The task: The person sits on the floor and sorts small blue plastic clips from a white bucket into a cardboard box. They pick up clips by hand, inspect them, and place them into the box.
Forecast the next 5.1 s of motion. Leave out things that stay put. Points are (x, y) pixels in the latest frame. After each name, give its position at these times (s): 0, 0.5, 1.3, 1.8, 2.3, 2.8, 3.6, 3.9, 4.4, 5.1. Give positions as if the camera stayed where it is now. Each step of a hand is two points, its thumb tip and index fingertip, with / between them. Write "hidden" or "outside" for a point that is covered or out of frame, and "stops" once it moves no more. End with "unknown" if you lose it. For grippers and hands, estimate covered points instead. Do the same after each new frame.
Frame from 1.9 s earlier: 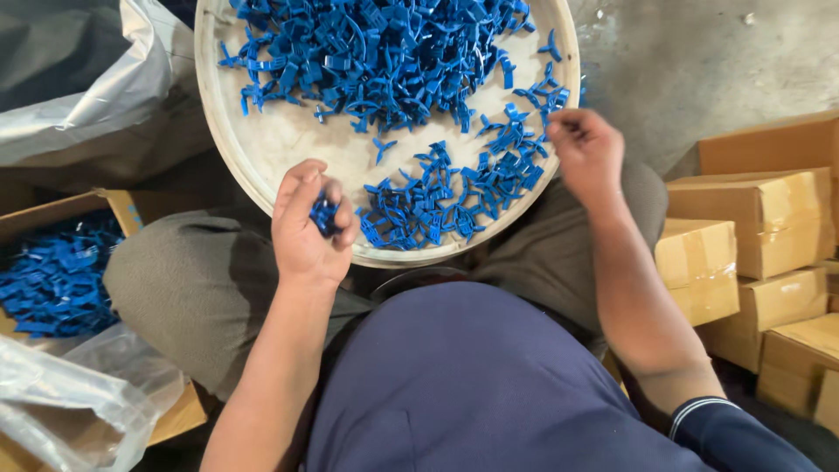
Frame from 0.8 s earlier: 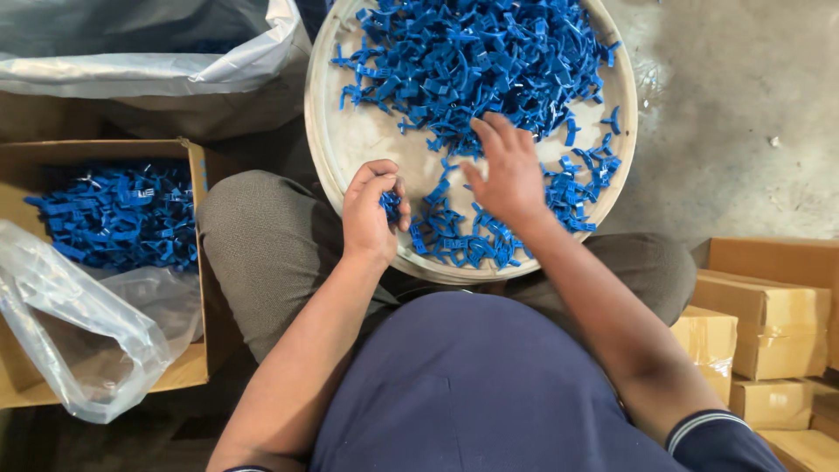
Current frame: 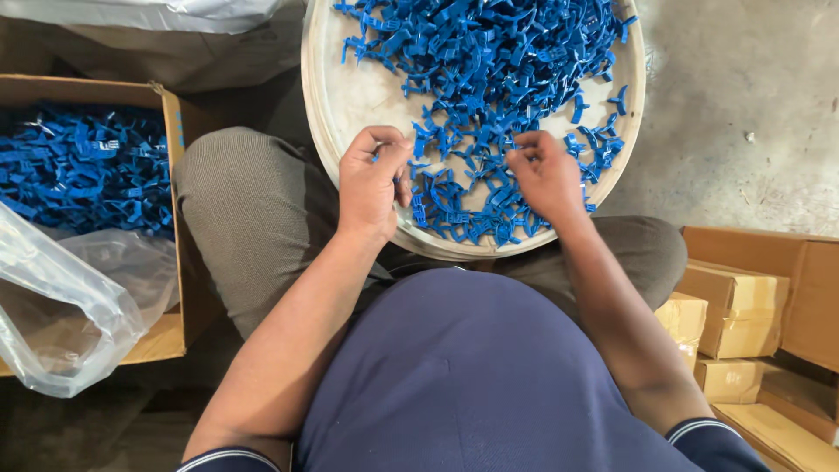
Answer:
handful of blue plastic clips: (378, 160) (421, 183) (430, 176) (422, 178) (423, 174) (431, 177) (430, 173) (444, 175) (438, 171) (435, 184)
left hand: (408, 146)/(402, 144) (461, 187)/(450, 167) (443, 157)/(445, 164) (430, 149)/(428, 162) (429, 146)/(426, 139) (459, 174)/(456, 170) (458, 168)/(454, 162) (472, 173)/(466, 183) (459, 181)/(461, 179) (451, 166)/(453, 173)
right hand: (510, 156)/(520, 144) (487, 160)/(491, 162) (509, 147)/(497, 145) (495, 206)/(509, 201) (495, 174)/(503, 146) (525, 174)/(520, 150) (491, 178)/(499, 165) (472, 189)/(475, 176) (485, 177)/(474, 157) (528, 155)/(538, 147)

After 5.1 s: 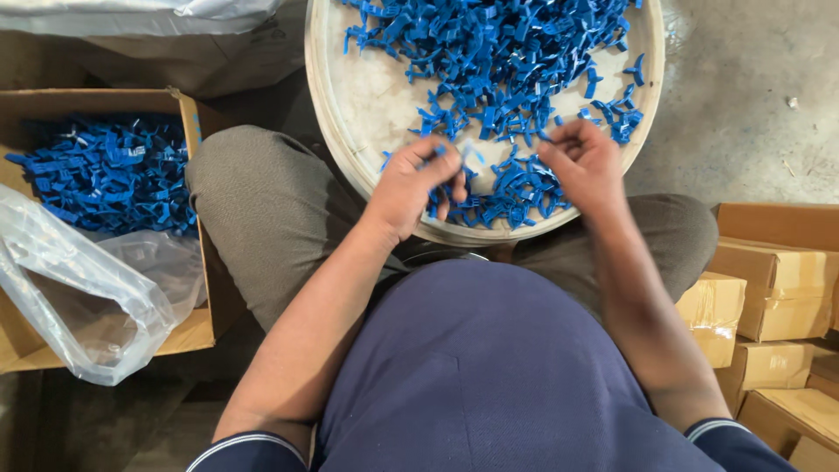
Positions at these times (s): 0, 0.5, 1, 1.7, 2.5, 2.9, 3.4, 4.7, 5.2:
handful of blue plastic clips: (438, 177) (375, 71) (363, 46) (341, 40) (328, 48) hidden hidden hidden hidden
left hand: (454, 158)/(456, 165) (377, 55)/(368, 23) (389, 35)/(377, 29) outside outside/(316, 5) outside (422, 143)/(425, 137) (398, 124)/(400, 118) (420, 100)/(419, 94)
right hand: (536, 142)/(547, 133) (451, 150)/(442, 137) (420, 185)/(426, 170) (406, 162)/(411, 135) (438, 101)/(439, 55) (514, 159)/(517, 146) (478, 153)/(482, 137) (555, 97)/(546, 101) (500, 145)/(502, 139)

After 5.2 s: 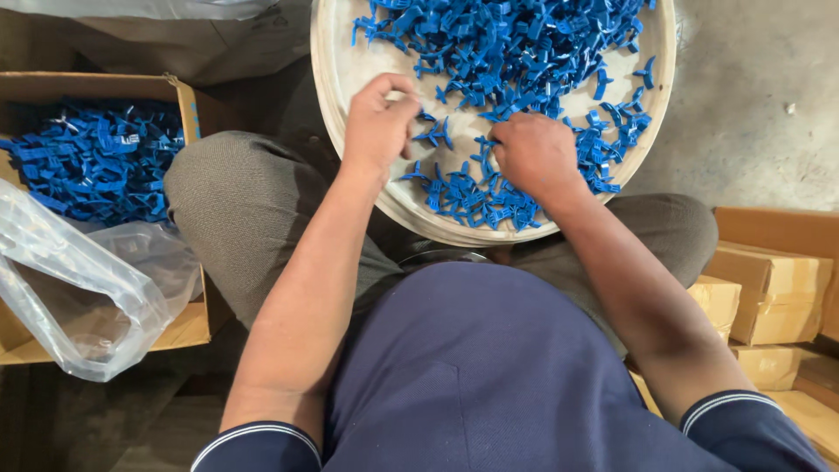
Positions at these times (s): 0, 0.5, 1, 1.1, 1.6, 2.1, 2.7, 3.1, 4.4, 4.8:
small bunch of blue plastic clips: hidden (436, 138) (436, 136) (434, 136) (424, 138) (428, 140) (427, 137) (427, 132) (453, 168) (459, 165)
left hand: (417, 98)/(416, 91) (455, 111)/(449, 113) (448, 105)/(441, 106) (448, 104)/(445, 108) (430, 89)/(437, 98) (443, 98)/(439, 110) (438, 90)/(445, 109) (431, 92)/(426, 104) (473, 125)/(480, 136) (468, 155)/(476, 156)
right hand: (497, 146)/(499, 140) (527, 115)/(514, 110) (479, 150)/(496, 147) (482, 139)/(489, 139) (495, 90)/(492, 77) (479, 145)/(484, 138) (483, 148)/(488, 134) (492, 156)/(486, 138) (475, 148)/(477, 139) (473, 144)/(474, 141)

